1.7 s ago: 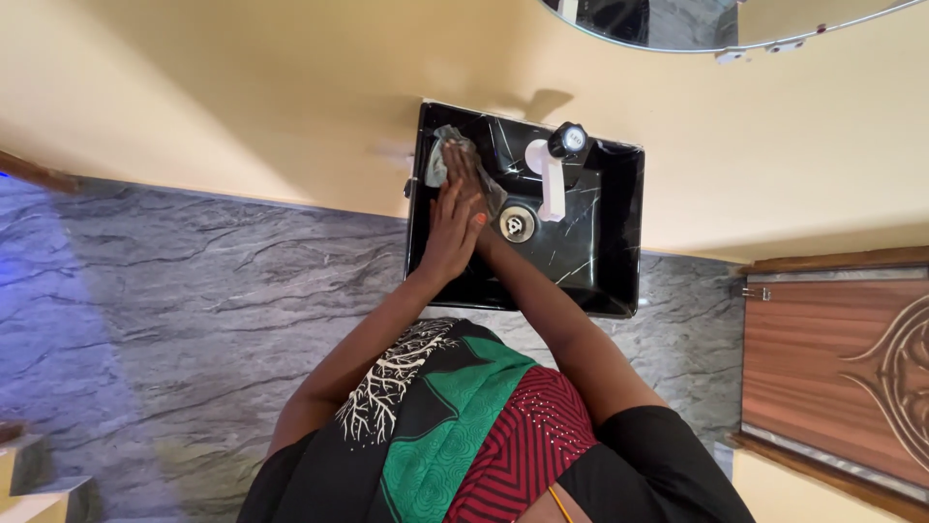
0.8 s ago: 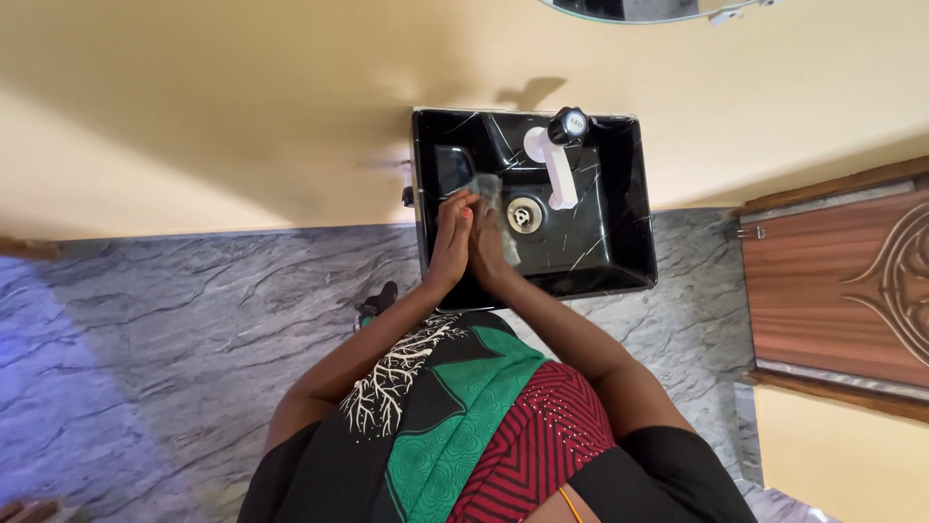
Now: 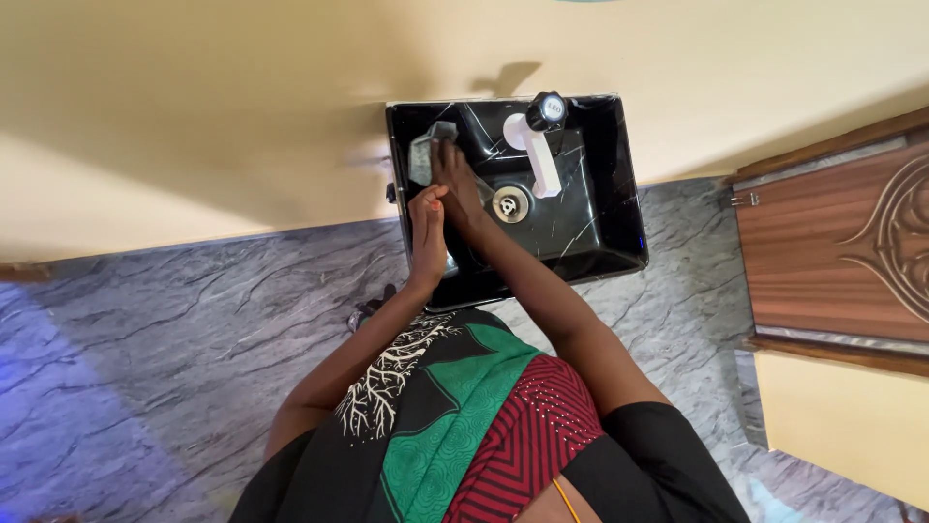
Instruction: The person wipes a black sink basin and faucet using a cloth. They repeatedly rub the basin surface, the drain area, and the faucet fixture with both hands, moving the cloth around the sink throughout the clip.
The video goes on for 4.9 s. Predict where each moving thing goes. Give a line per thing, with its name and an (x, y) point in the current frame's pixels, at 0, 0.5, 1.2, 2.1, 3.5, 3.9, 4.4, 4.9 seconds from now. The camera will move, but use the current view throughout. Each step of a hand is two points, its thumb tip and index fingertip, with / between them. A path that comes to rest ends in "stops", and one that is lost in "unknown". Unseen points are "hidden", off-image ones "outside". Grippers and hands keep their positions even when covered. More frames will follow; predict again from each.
grey cleaning cloth: (431, 154) (572, 186) (445, 175) (472, 242) (487, 209) (520, 221) (509, 142) (451, 163)
left hand: (431, 204)/(442, 191) (434, 207)/(450, 199) (424, 214)/(435, 197) (410, 191)/(403, 176) (427, 168)/(425, 142) (425, 165)/(428, 145) (423, 164)/(422, 137) (425, 162)/(425, 132)
right hand: (434, 180)/(431, 142) (546, 215)/(556, 180) (427, 225)/(420, 188) (479, 282)/(464, 254) (492, 252)/(486, 213) (525, 237)/(523, 226) (516, 178)/(515, 165) (442, 203)/(444, 166)

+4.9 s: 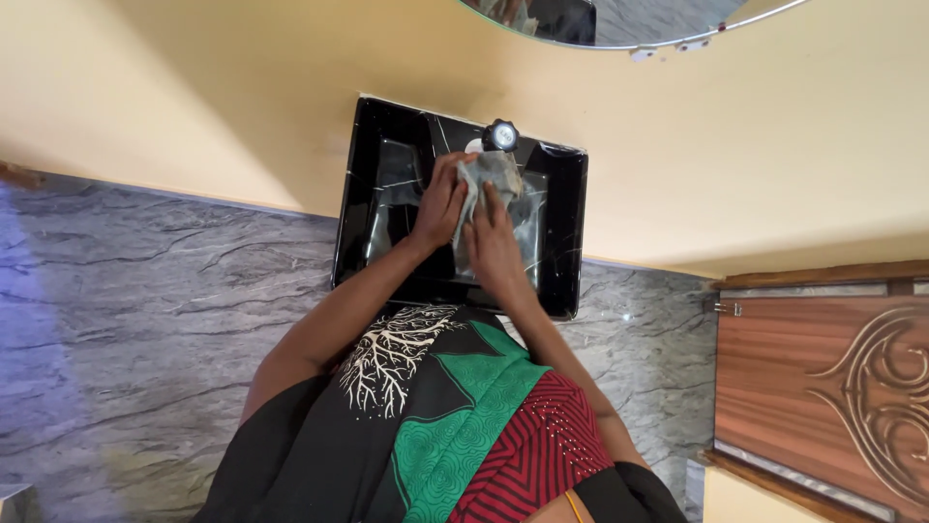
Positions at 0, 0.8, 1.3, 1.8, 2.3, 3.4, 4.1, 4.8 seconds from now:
grey cleaning cloth: (486, 189) (594, 164) (488, 133) (486, 120) (482, 143) (506, 121) (511, 127) (498, 137)
left hand: (463, 181)/(471, 155) (469, 183)/(466, 144) (473, 186)/(465, 146) (479, 186)/(476, 152) (475, 182)/(468, 148) (480, 182)/(478, 150) (475, 180)/(475, 156) (500, 204)/(500, 180)
right hand: (468, 224)/(478, 190) (568, 202)/(578, 181) (486, 113)/(478, 117) (478, 146)/(503, 104) (472, 131)/(486, 125) (519, 126)/(505, 120) (528, 137)/(499, 132) (517, 98)/(499, 95)

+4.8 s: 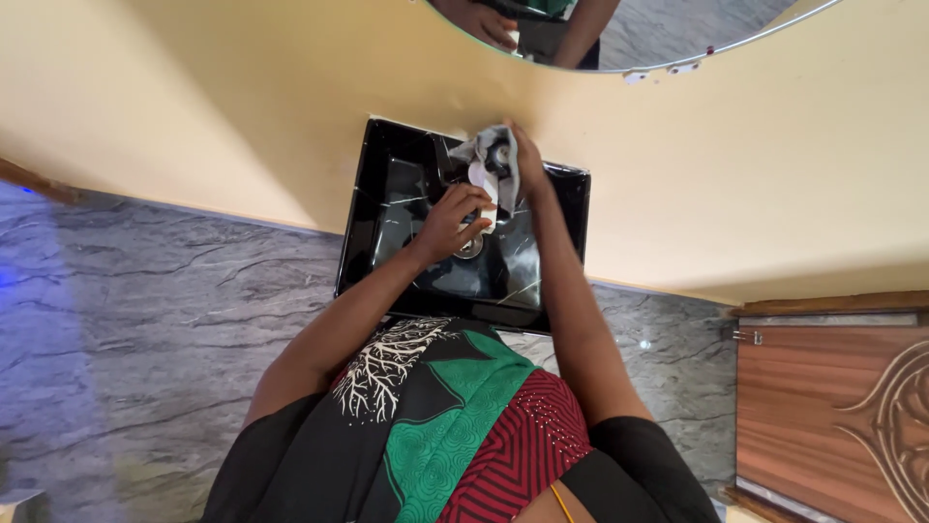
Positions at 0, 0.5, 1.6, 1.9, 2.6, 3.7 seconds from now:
grey cleaning cloth: (493, 160) (480, 207) (448, 196) (432, 136) (487, 165) (504, 165)
left hand: (492, 223)/(492, 200) (483, 223)/(470, 174) (436, 199)/(437, 189) (475, 166)/(459, 139) (489, 128)/(490, 128) (509, 163)/(516, 138)
right hand: (511, 124)/(495, 121) (490, 227)/(484, 205) (502, 220)/(504, 186) (534, 184)/(528, 158) (520, 178)/(500, 163) (540, 159)/(523, 155)

